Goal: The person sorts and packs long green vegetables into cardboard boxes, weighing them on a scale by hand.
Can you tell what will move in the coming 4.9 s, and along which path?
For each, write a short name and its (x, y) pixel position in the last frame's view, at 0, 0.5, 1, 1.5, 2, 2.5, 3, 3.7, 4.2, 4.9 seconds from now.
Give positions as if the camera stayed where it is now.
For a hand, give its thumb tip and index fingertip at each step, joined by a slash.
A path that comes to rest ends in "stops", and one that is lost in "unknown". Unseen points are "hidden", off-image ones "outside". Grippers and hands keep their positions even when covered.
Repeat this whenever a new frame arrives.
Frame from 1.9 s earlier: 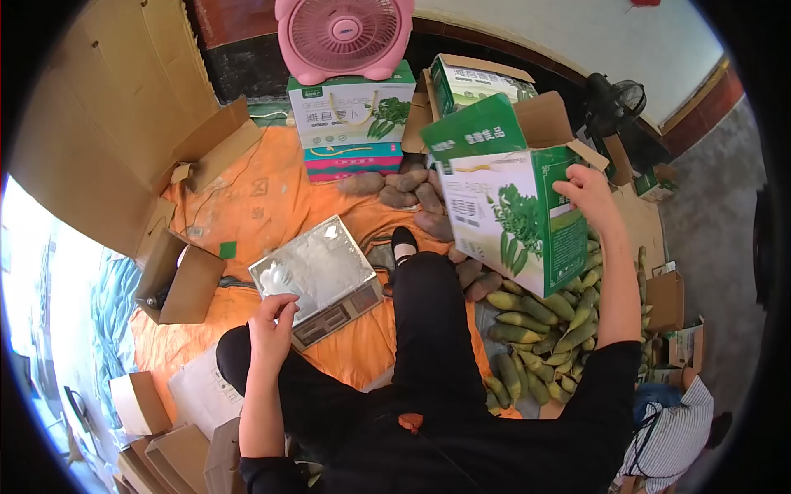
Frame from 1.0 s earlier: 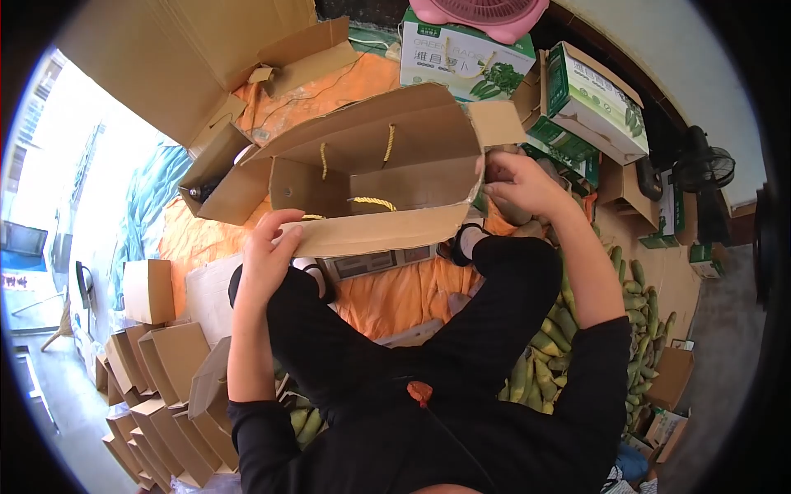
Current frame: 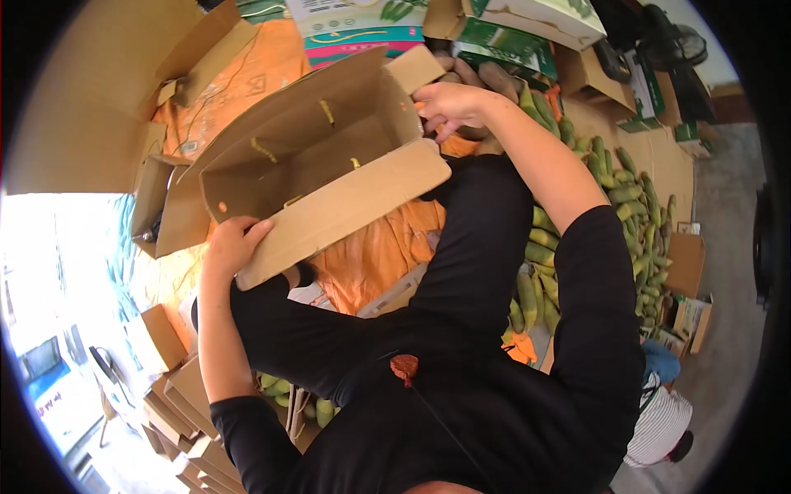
green and white cardboard box with yellow rope handles: (315, 167) (312, 169) (303, 162) (289, 159) (299, 165) (301, 166) (298, 173) (297, 177) (301, 173) (291, 171)
long green radish: (526, 296) (526, 296) (526, 296) (527, 290) (523, 288) (519, 273) (422, 104) (293, 211) (302, 195) (302, 195)
left hand: (267, 224)/(259, 226) (260, 224)/(251, 236) (267, 218)/(257, 237) (260, 210)/(245, 234) (263, 212)/(253, 235) (265, 220)/(253, 240) (267, 224)/(252, 245) (264, 222)/(250, 239) stops
right hand: (418, 111)/(406, 110) (494, 141)/(490, 133) (484, 289)/(484, 284) (529, 309)/(533, 304) (520, 314)/(540, 305) (517, 294)/(522, 285) (471, 141)/(451, 85) (300, 207)/(283, 198) (519, 168)/(517, 156) (503, 304)/(506, 296)

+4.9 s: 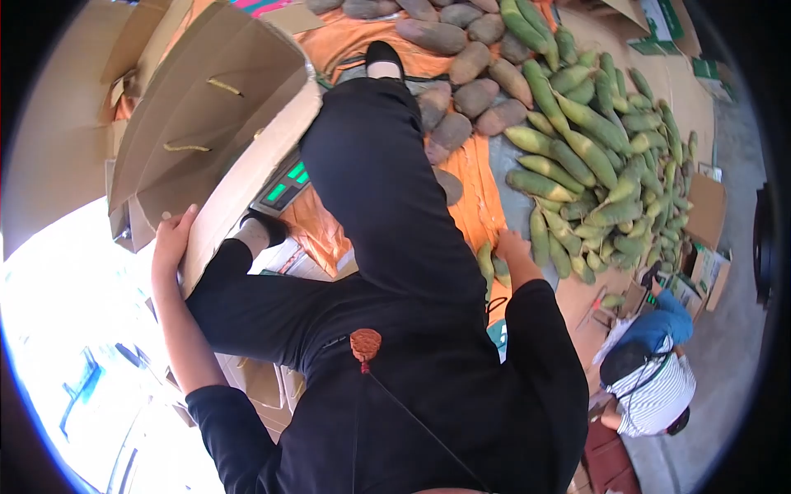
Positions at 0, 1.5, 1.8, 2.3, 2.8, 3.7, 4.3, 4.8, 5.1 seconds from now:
long green radish: (501, 266) (275, 55) (300, 99) stops
long green radish: (486, 266) (486, 266) (486, 266) (486, 266) (486, 271) (501, 252) outside (208, 158) (249, 130)
right hand: (499, 247)/(503, 237) (157, 49)/(183, 49) (213, 121)/(229, 97) (488, 122)/(492, 117) (482, 244)/(488, 237) (500, 236)/(503, 228) outside (176, 182)/(162, 173) (181, 145)/(180, 132)

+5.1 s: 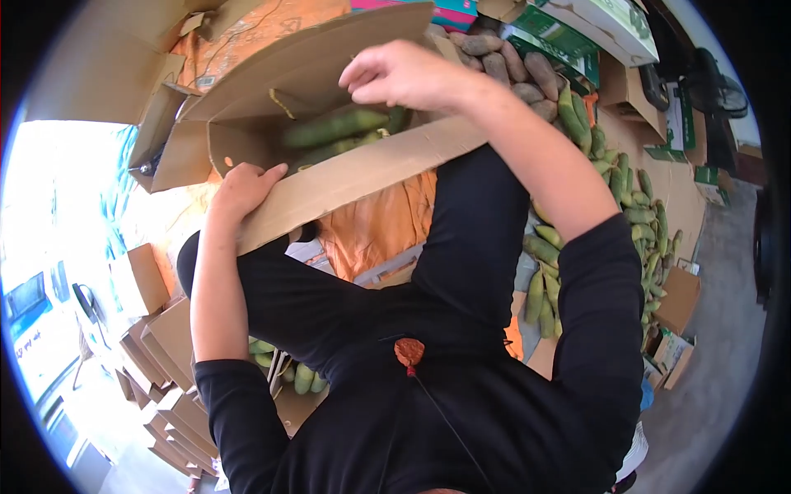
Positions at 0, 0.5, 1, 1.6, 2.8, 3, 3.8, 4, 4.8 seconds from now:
green and white cardboard box with yellow rope handles: (328, 123) (330, 122) (309, 113) (326, 121) (333, 118) stops
short green radish: (512, 314) (512, 314) (502, 307) (497, 306) (383, 105) stops
long green radish: (548, 251) (548, 251) (548, 251) (548, 251) (548, 251) (550, 252) (555, 255) (553, 257) (576, 102)
left hand: (283, 167)/(265, 185) (281, 163)/(260, 181) (273, 161)/(252, 177) (280, 166)/(262, 183) (284, 166)/(267, 183) (282, 162)/(262, 184) (280, 165)/(265, 183) (279, 165)/(265, 183) (279, 166)/(257, 148)
right hand: (356, 97)/(346, 85) (524, 218)/(525, 212) (500, 313)/(505, 299) (498, 303)/(502, 294) (499, 85)/(503, 68) (522, 173)/(524, 169) (532, 245)/(530, 234) (530, 250)/(528, 243) (607, 115)/(629, 85)

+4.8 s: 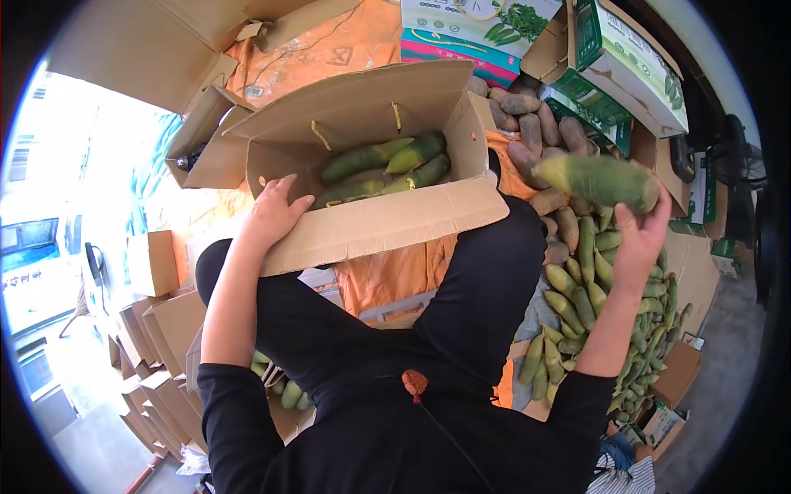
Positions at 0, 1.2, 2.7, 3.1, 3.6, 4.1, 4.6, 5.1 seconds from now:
long green radish: (596, 180) (341, 153) stops
long green radish: (602, 309) (602, 309) (596, 309) (589, 292) (591, 153) (321, 175) (342, 177) (342, 177)
right hand: (620, 200)/(647, 170) (576, 222)/(580, 209) (573, 305)/(575, 299) (595, 291)/(608, 283) (645, 168)/(659, 122) (333, 179)/(324, 150) (577, 193)/(580, 178) (550, 287)/(563, 272)

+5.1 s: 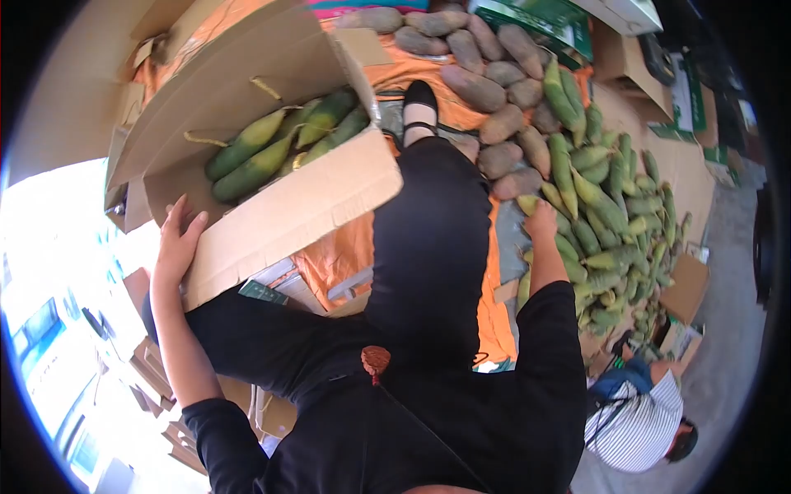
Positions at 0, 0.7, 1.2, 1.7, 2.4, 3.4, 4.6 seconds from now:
green and white cardboard box with yellow rope handles: (262, 148) (265, 156) (254, 158) (249, 163) (260, 157) (261, 153) (260, 148)
thick green radish: (539, 210) (541, 201) (560, 135) (314, 52) (313, 134) stops
thick green radish: (541, 282) (541, 282) (541, 282) (541, 282) (541, 282) (541, 282) (545, 267)
right hand: (527, 221)/(538, 202) (533, 213)/(541, 194) (588, 147)/(600, 132) (232, 106)/(207, 49) (517, 113)/(515, 100) (486, 252)/(486, 250) (560, 284)/(572, 270)

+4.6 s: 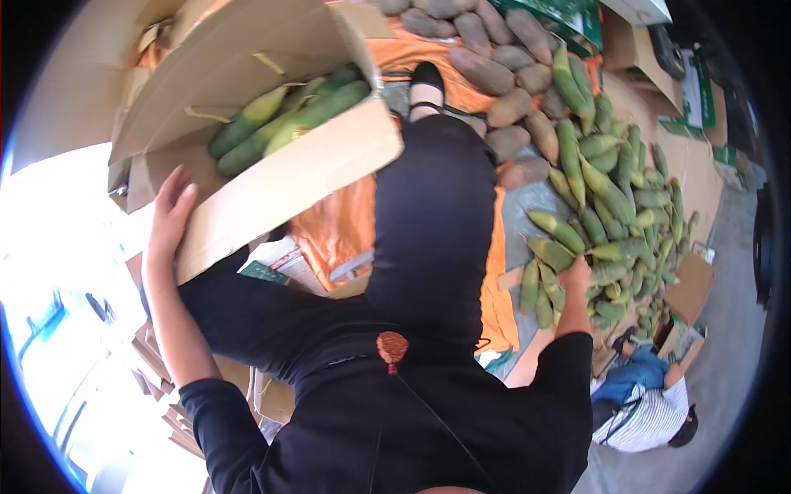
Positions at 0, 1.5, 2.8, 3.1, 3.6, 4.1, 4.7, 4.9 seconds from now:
green and white cardboard box with yellow rope handles: (262, 123) (230, 140) (246, 129) (233, 127) (216, 123) (134, 209) (163, 301) (193, 294)
thick green radish: (551, 253) (315, 76) stops
left hand: (192, 188)/(181, 168) (152, 190)/(140, 180) (164, 182)/(167, 175) (155, 182)/(162, 174) (154, 185)/(161, 178) (111, 263)/(114, 258) (159, 353)/(163, 351) (187, 351)/(188, 345)
right hand: (566, 273)/(578, 259) (356, 43)/(381, 45) (357, 41)/(364, 43) (354, 34)/(359, 41) (332, 24)/(341, 31) (151, 108)/(167, 104) (162, 246)/(168, 239) (207, 245)/(213, 238)

